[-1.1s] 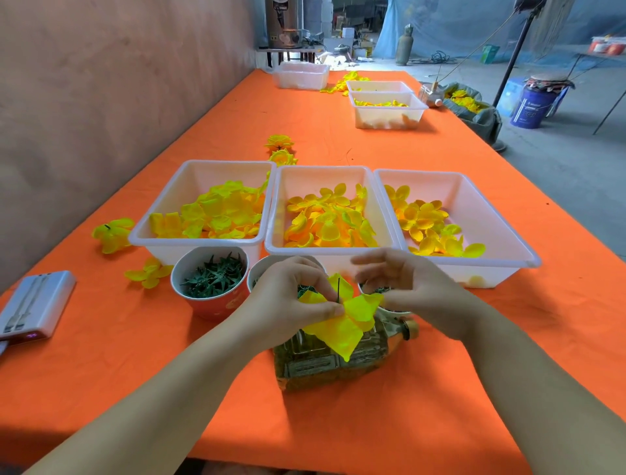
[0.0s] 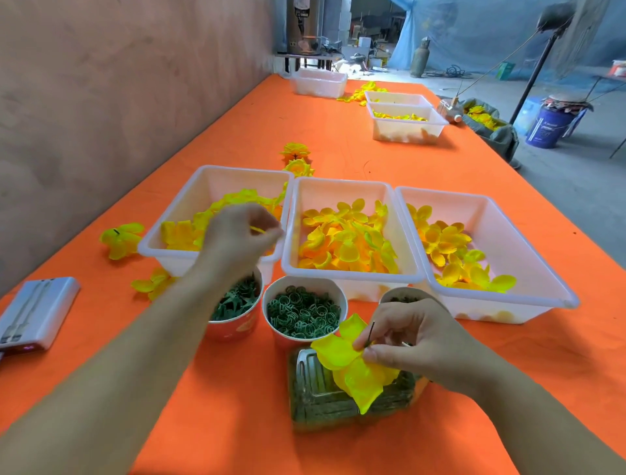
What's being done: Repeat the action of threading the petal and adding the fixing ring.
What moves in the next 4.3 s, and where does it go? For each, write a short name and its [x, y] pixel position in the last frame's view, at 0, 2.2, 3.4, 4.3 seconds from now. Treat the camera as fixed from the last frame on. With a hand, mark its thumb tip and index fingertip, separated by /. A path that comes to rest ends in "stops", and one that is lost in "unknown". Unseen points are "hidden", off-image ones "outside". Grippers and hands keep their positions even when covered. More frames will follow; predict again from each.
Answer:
yellow artificial flower: [358, 364] [361, 368] [363, 389] [361, 387]
yellow fabric petal layer: hidden [351, 267] [370, 343] [372, 344]
left hand: [283, 233]/[280, 231] [351, 262]/[364, 248] [369, 340]/[374, 333] [373, 341]/[365, 341]
right hand: [361, 355]/[358, 348] [358, 351]/[359, 347] [370, 350]/[396, 361] [363, 360]/[389, 361]

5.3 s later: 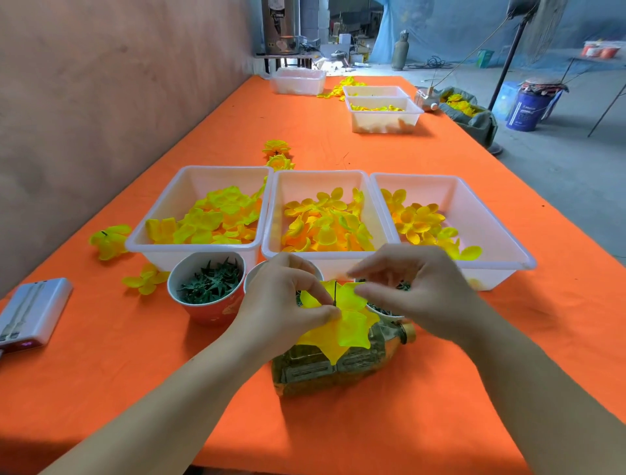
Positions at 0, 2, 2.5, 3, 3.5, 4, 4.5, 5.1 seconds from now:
yellow artificial flower: [336, 328] [330, 328] [330, 337] [332, 337] [332, 338] [334, 342] stops
yellow fabric petal layer: hidden hidden hidden [342, 286] [337, 291] [340, 291] [336, 297] [338, 307]
right hand: [354, 293]/[350, 279] [328, 319]/[323, 311] [328, 320]/[320, 306] [329, 315]/[324, 304] [331, 320]/[327, 310] [332, 318]/[329, 307] [336, 305]/[325, 300] [335, 319]/[346, 315]

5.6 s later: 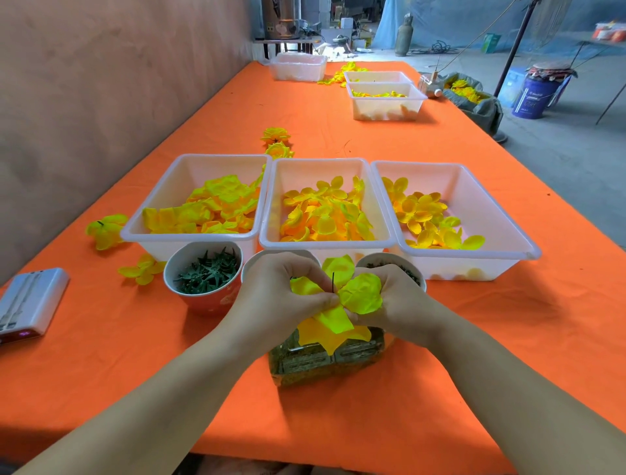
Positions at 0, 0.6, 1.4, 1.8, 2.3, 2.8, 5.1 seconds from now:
yellow artificial flower: [333, 334] [334, 329] [333, 315] [331, 316] [333, 314] [328, 314] [330, 320]
yellow fabric petal layer: [337, 295] [333, 296] [333, 307] hidden hidden hidden hidden
left hand: [338, 298]/[330, 295] [342, 296]/[331, 296] [341, 303]/[329, 298] [341, 305]/[333, 294] [338, 317]/[329, 286] [212, 277]/[224, 270] unknown
right hand: [336, 312]/[347, 310] [337, 315]/[338, 310] [343, 298]/[338, 274] [328, 294]/[332, 292] [327, 304]/[324, 297] stops

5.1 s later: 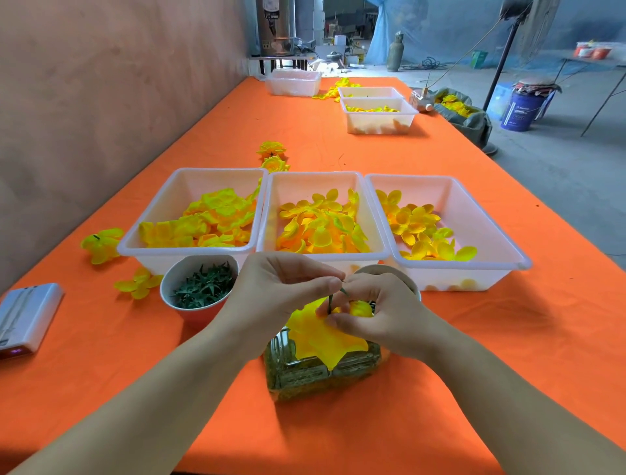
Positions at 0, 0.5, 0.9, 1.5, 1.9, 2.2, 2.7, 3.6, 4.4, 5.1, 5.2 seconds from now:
green plastic calyx fixing ring: hidden [333, 305] [332, 315] [334, 316] [337, 322] [337, 318] [331, 307] [334, 317] [337, 322] [327, 318] [325, 316]
right hand: [324, 317]/[320, 312] [324, 314]/[337, 321] [326, 320]/[328, 307] [326, 320]/[333, 311] [331, 320]/[337, 315] [331, 324]/[338, 316] [328, 309]/[338, 315] [338, 311]/[346, 314] [337, 318]/[351, 325] [323, 310]/[327, 310] [324, 311]/[326, 314]

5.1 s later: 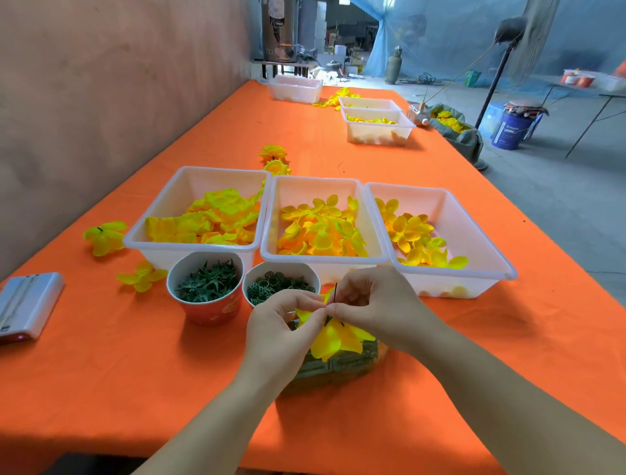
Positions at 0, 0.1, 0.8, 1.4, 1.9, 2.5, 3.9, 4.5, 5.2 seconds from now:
yellow artificial flower: [335, 329] [332, 331] [333, 308] [355, 214] [366, 226] [343, 203] [334, 226] [328, 213] [301, 152]
green plastic calyx fixing ring: [331, 315] [329, 314] [330, 300] hidden hidden hidden hidden hidden hidden
left hand: [326, 309]/[327, 310] [325, 311]/[326, 312] [289, 311]/[299, 288] [308, 252]/[305, 232] [339, 206]/[347, 218] [339, 204]/[331, 191] [339, 205]/[346, 188] [313, 205]/[310, 205] [272, 188]/[274, 185]
right hand: [327, 308]/[331, 308] [328, 309]/[330, 312] [324, 288]/[332, 291] [362, 223]/[350, 219] [370, 224]/[338, 219] [337, 188]/[319, 183] [328, 225]/[319, 225] [324, 207]/[322, 214] [302, 154]/[307, 155]

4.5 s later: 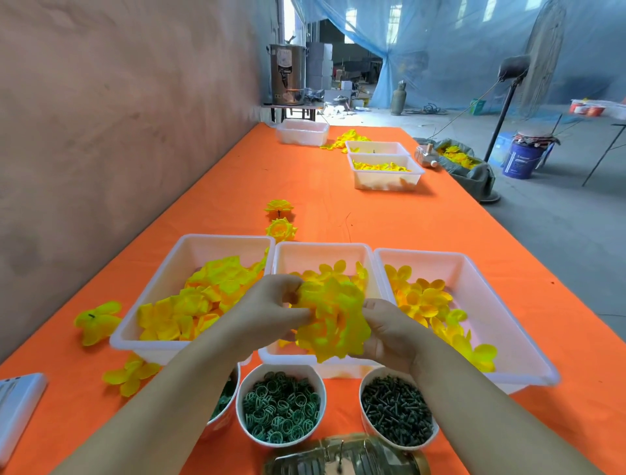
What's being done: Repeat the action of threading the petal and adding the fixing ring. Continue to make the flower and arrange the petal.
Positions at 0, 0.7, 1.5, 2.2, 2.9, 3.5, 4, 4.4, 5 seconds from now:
yellow artificial flower: [333, 315] [306, 221] [309, 241] stops
small dark green plastic stem piece: hidden hidden hidden hidden hidden [346, 427] [341, 430] [343, 441] [339, 444]
left hand: [316, 313]/[312, 308] [273, 271]/[275, 269] [287, 300]/[291, 299] [320, 403]/[330, 410] [349, 435]/[370, 444] [354, 438]/[353, 446] [338, 428]/[355, 440] [343, 450]/[351, 443] [345, 451]/[354, 442]
right hand: [327, 312]/[326, 319] [306, 224]/[311, 225] [339, 298]/[332, 296] [390, 404]/[376, 394] [378, 390]/[384, 399] [351, 423]/[347, 430] [345, 425]/[343, 432] [342, 428]/[343, 437] [335, 434]/[335, 432]

